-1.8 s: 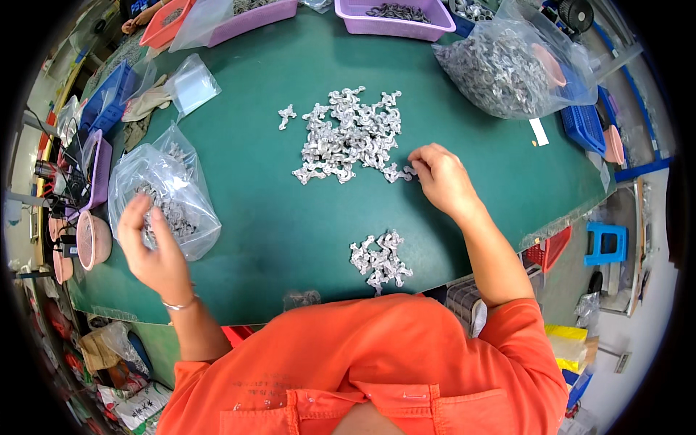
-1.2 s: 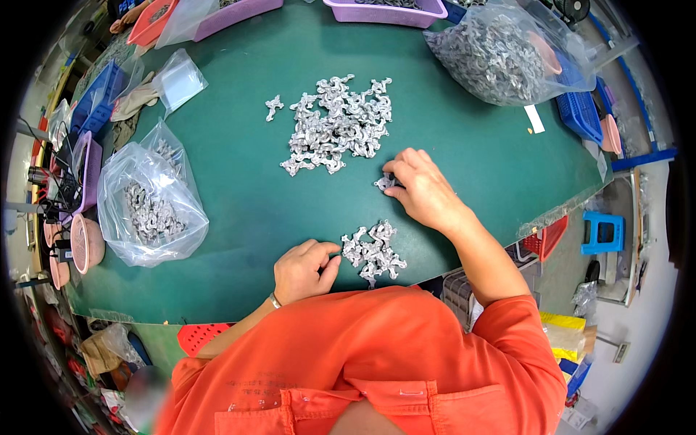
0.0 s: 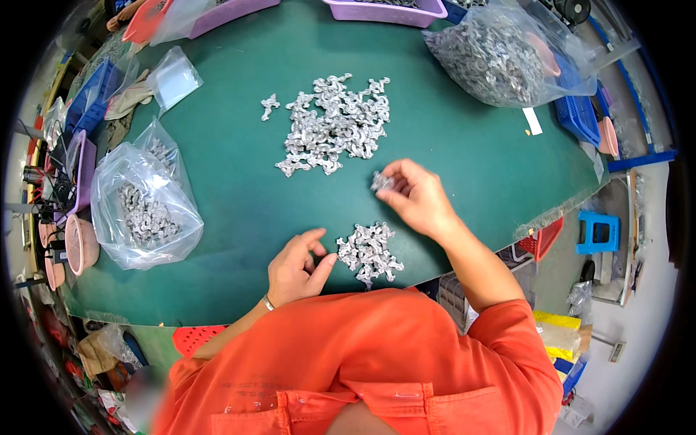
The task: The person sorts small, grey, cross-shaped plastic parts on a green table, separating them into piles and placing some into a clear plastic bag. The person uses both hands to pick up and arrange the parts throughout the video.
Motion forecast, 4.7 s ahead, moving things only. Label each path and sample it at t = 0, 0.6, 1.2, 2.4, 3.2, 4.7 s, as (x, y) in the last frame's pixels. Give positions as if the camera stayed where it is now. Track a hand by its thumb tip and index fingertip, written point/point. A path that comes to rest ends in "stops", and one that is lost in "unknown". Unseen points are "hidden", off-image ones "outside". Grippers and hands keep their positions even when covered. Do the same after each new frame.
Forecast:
grey cross-shaped part: (381, 182) (127, 200) hidden hidden hidden hidden
grey cross-shaped part: hidden hidden (380, 154) (376, 174) (373, 183) (373, 183)
grey cross-shaped part: hidden hidden hidden hidden (382, 164) (409, 176)
left hand: (328, 255)/(323, 235) (126, 205)/(115, 195) (321, 254)/(322, 247) stops
right hand: (379, 194)/(382, 178) (362, 147)/(363, 129) (399, 173)/(393, 170) (381, 185)/(388, 172) (398, 154)/(394, 150) (409, 186)/(419, 175)

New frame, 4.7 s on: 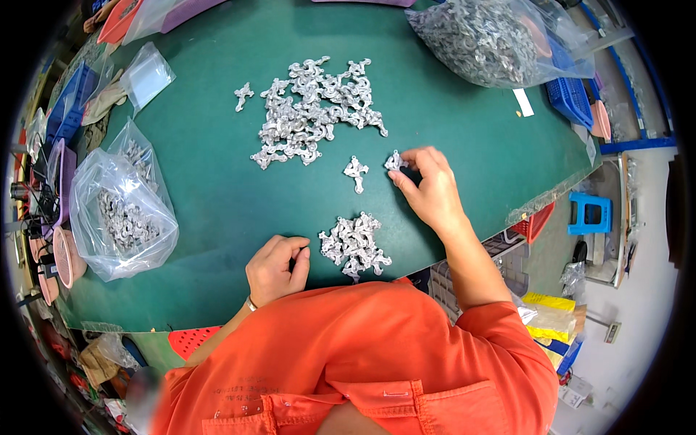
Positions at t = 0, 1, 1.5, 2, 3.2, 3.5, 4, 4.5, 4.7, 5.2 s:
grey cross-shaped part: (356, 171) (356, 182) (360, 185) (278, 221) hidden hidden hidden hidden hidden hidden
grey cross-shaped part: (395, 162) (384, 217) (384, 217) (384, 217) (384, 217) (384, 217) hidden hidden hidden hidden
grey cross-shaped part: hidden hidden hidden hidden (362, 179) (367, 207) (367, 207) (367, 207) (367, 207) hidden
grey cross-shaped part: hidden hidden hidden hidden (357, 141) (357, 141) (357, 141) (357, 141) (358, 153) (335, 197)
left hand: (303, 249)/(304, 242) (305, 249)/(306, 243) (305, 248)/(306, 240) (257, 214)/(254, 203) (294, 239)/(295, 235) stops
right hand: (394, 172)/(405, 160) (363, 177)/(363, 175) (370, 179)/(365, 176) (346, 187)/(342, 177) (369, 181)/(370, 174) (394, 154)/(388, 150) (372, 178)/(374, 176) (373, 134)/(371, 121) (363, 168)/(357, 152) (354, 134)/(349, 126)

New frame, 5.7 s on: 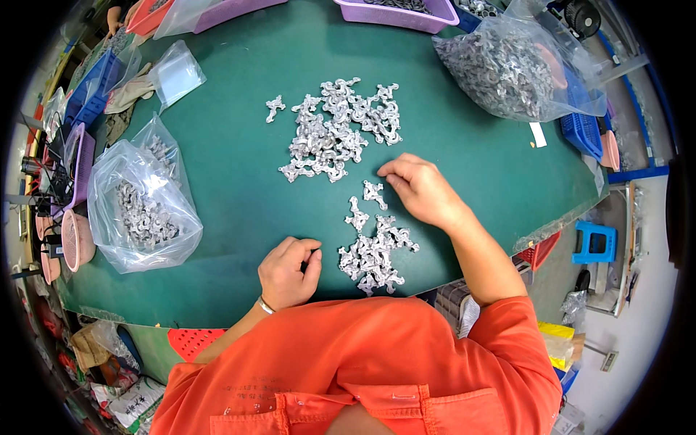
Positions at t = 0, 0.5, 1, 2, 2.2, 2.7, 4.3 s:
grey cross-shaped part: (374, 194) (374, 209) hidden hidden hidden hidden hidden
grey cross-shaped part: hidden hidden (363, 154) (391, 168) (391, 168) (391, 168) hidden
right hand: (391, 178)/(384, 172) (375, 214)/(377, 205) (377, 155)/(376, 150) (421, 153)/(419, 151) (416, 153)/(414, 148) (380, 195)/(375, 184) (393, 166)/(394, 161)

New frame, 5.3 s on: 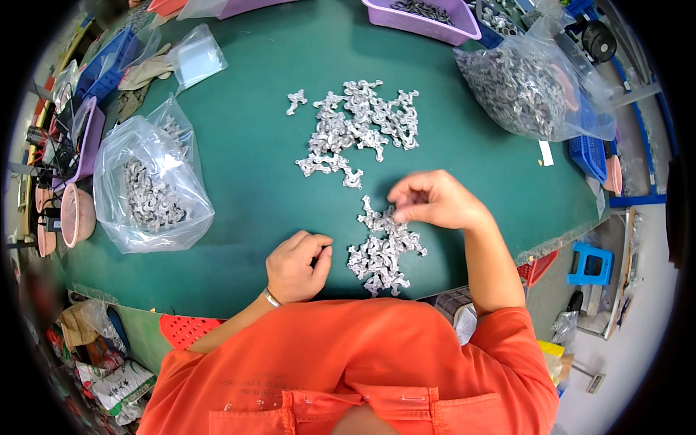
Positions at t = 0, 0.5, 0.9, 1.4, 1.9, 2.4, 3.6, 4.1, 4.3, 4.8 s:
grey cross-shaped part: (352, 177) (352, 177) (381, 173) hidden hidden hidden hidden hidden hidden hidden
grey cross-shaped part: hidden hidden hidden (381, 146) (384, 167) (390, 219) hidden hidden hidden hidden
grey cross-shaped part: hidden hidden hidden hidden hidden hidden (412, 173) (399, 184) (395, 196) (395, 196)
right hand: (395, 208)/(392, 195) (418, 169)/(404, 165) (392, 166)/(395, 159) (382, 167)/(387, 149) (416, 147)/(409, 142) (390, 195)/(389, 185) (408, 177)/(411, 168) (419, 177)/(419, 170) (403, 178)/(409, 172) (423, 163)/(423, 153)

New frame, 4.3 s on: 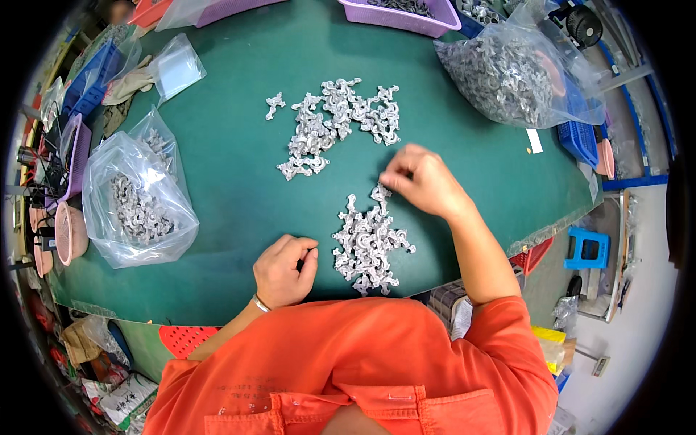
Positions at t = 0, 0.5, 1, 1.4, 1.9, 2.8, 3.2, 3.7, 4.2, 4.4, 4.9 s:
grey cross-shaped part: hidden (402, 160) (409, 170) (409, 170) (409, 179) (406, 220) stops
grey cross-shaped part: hidden hidden hidden hidden hidden (378, 125) (384, 151) (394, 163) (399, 183) hidden hidden
right hand: (386, 175)/(392, 169) (407, 159)/(406, 149) (427, 162)/(427, 152) (437, 157)/(435, 151) (413, 179)/(417, 179) (381, 152)/(384, 139) (399, 152)/(400, 155) (401, 160)/(405, 152) (399, 182)/(399, 179) (391, 174)/(384, 165) (386, 162)/(389, 154)

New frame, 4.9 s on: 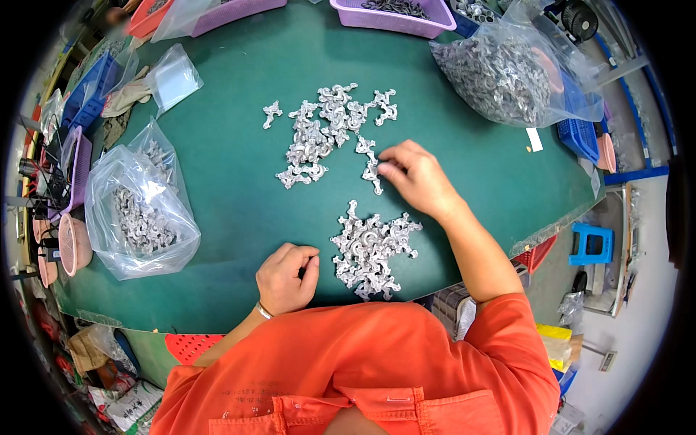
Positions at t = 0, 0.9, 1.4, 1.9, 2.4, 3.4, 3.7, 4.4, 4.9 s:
grey cross-shaped part: (372, 174) (393, 203) (393, 203) (393, 203) (393, 203) (393, 203) (393, 203) hidden hidden
grey cross-shaped part: (387, 113) (387, 113) (387, 113) (385, 115) (391, 117) (401, 146) (403, 177) hidden hidden
grey cross-shaped part: (383, 98) (383, 98) (383, 98) (383, 98) (383, 98) (383, 98) (383, 98) (403, 127) (383, 140)
right hand: (384, 166)/(386, 159) (395, 169)/(391, 167) (383, 144)/(384, 132) (384, 143)/(378, 136) (398, 127)/(396, 115) (397, 144)/(399, 140) (402, 172)/(398, 166) (407, 117)/(405, 118) (411, 125)/(409, 124)

